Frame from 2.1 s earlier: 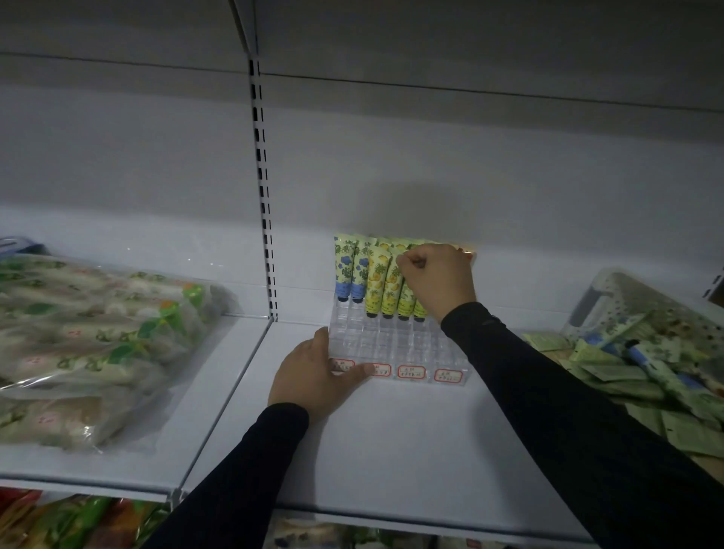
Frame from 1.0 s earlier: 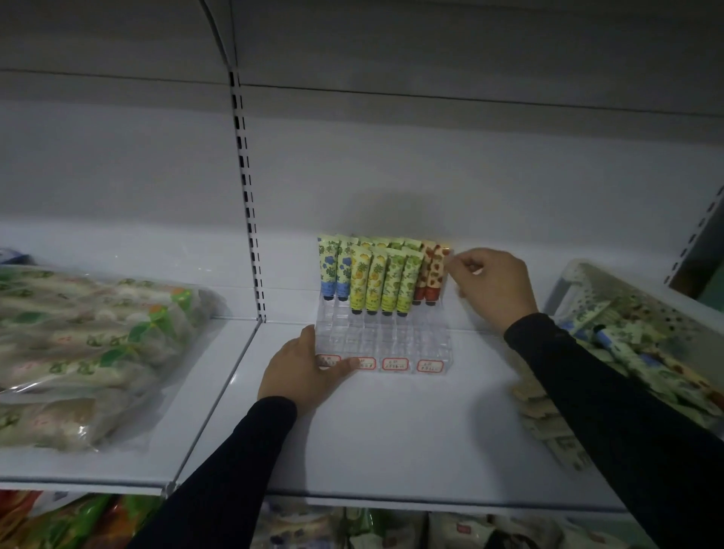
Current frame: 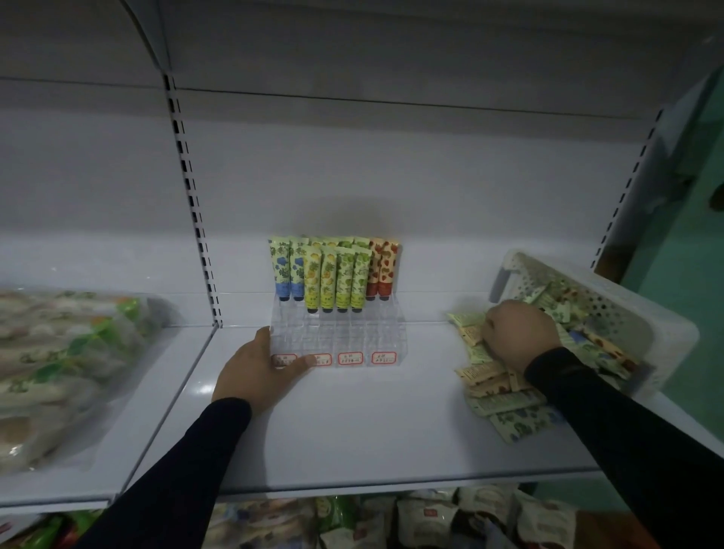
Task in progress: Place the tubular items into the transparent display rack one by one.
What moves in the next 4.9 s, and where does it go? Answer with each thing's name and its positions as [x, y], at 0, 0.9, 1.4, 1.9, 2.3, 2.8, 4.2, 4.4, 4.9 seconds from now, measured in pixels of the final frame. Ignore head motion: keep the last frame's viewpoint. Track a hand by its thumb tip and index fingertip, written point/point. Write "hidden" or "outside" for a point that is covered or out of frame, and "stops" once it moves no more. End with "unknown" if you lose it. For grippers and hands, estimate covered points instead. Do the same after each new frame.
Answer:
yellow-green patterned tube: [475, 333] [400, 282] [336, 280] [328, 288] stops
right hand: [489, 319]/[498, 332] [421, 248]/[418, 255] [351, 249]/[348, 255] [333, 258]/[334, 266] [335, 258]/[337, 271] stops

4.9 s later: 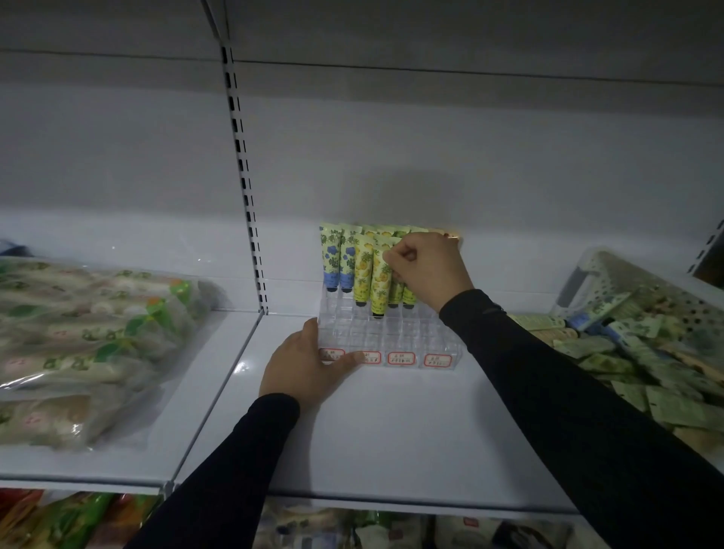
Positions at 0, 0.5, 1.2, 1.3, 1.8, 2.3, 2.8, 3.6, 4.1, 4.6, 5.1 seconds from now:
yellow-green patterned tube: [382, 283] [380, 283] [389, 298] [393, 318] [395, 362] [393, 403] [393, 403] [393, 403] [393, 403] [400, 407] [398, 274]
right hand: [388, 251]/[391, 263] [380, 251]/[389, 264] [407, 260]/[407, 270] [406, 279]/[406, 286] [395, 319]/[402, 330] [393, 318]/[394, 324] [382, 238]/[395, 253] [382, 241]/[391, 249] [381, 331]/[404, 342] [374, 384]/[387, 386] [414, 241]/[414, 257]

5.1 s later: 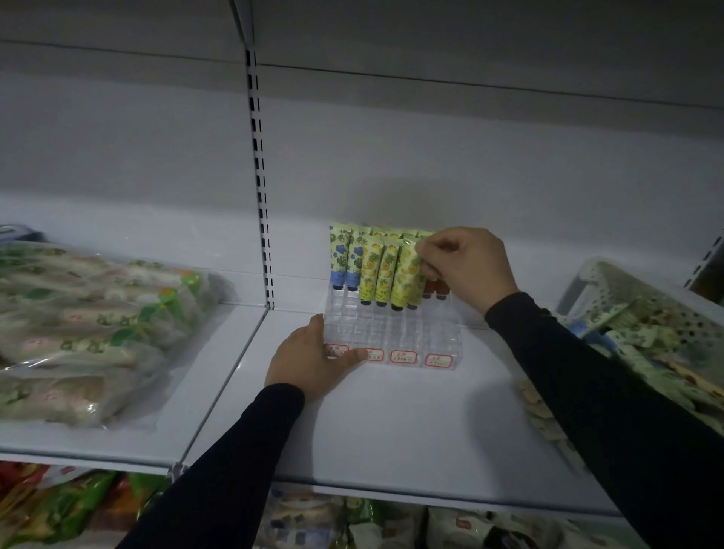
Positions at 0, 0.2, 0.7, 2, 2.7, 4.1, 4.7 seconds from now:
yellow-green patterned tube: [405, 275] [389, 272] [386, 283] stops
right hand: [421, 244]/[420, 259] [403, 240]/[403, 256] [395, 254]/[396, 271] [392, 252]/[396, 270] [516, 345]/[538, 339] [461, 235]/[455, 247] [442, 245]/[444, 248]

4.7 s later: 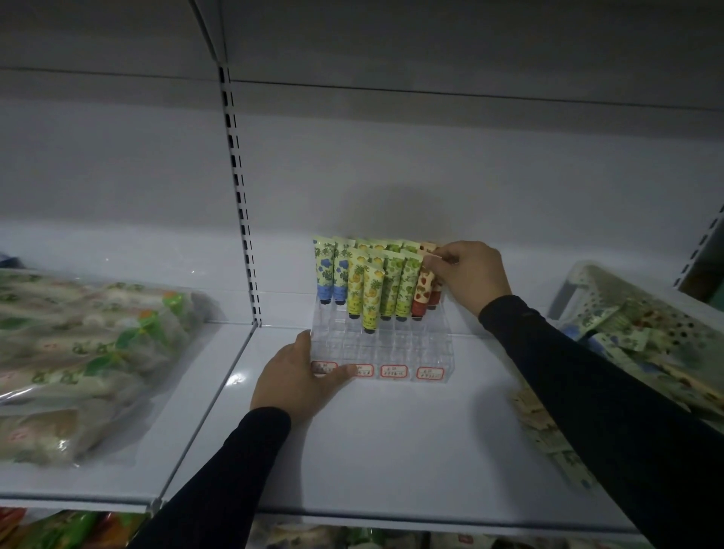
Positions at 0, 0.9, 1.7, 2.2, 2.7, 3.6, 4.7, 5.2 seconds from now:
yellow-green patterned tube: hidden hidden [520, 349] [521, 346] [496, 290] [441, 284] [440, 290] [439, 290]
right hand: [428, 255]/[430, 257] [428, 255]/[427, 266] [516, 341]/[531, 336] [515, 316]/[524, 338] [513, 258]/[504, 264] [453, 251]/[449, 263] [447, 254]/[454, 278] [447, 254]/[451, 274]

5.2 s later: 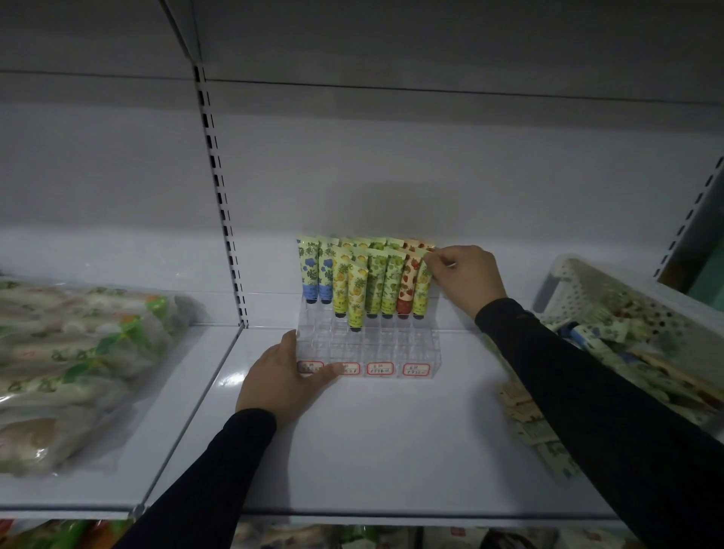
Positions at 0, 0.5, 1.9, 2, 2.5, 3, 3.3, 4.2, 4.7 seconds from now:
yellow-green patterned tube: [423, 286] [437, 265] [338, 297] stops
yellow-green patterned tube: [501, 348] [501, 348] [501, 348] [501, 348] [501, 348] [501, 348] [501, 348] [498, 342] [482, 347]
right hand: [430, 251]/[435, 271] [456, 230]/[455, 253] [340, 262]/[351, 283] [342, 261]/[354, 282] [344, 264]/[353, 286] [339, 263]/[351, 277] [358, 245]/[365, 262] [498, 348]/[507, 340] [491, 349]/[484, 341]

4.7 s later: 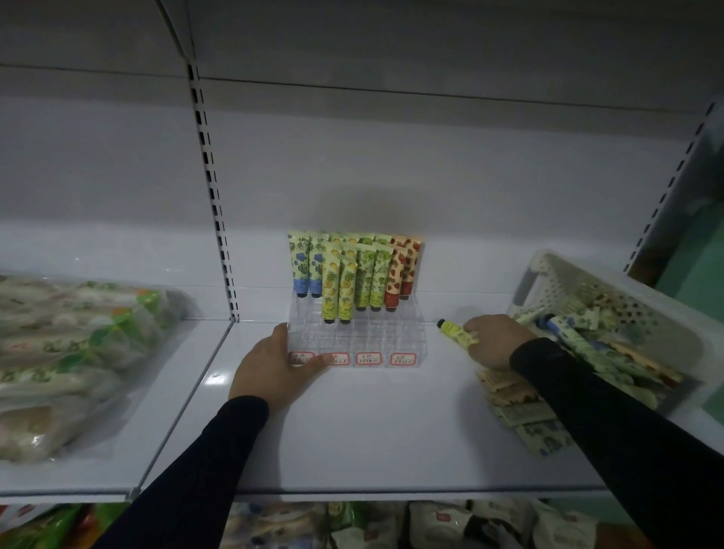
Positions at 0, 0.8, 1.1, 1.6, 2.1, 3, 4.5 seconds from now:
yellow-green patterned tube: [465, 337] [430, 287] [380, 288] [346, 298] stops
right hand: [473, 339]/[467, 332] [445, 255]/[439, 264] [394, 261]/[392, 267] [355, 274]/[354, 283] [353, 272]/[358, 290] [351, 274]/[358, 292] [454, 321]/[461, 320]

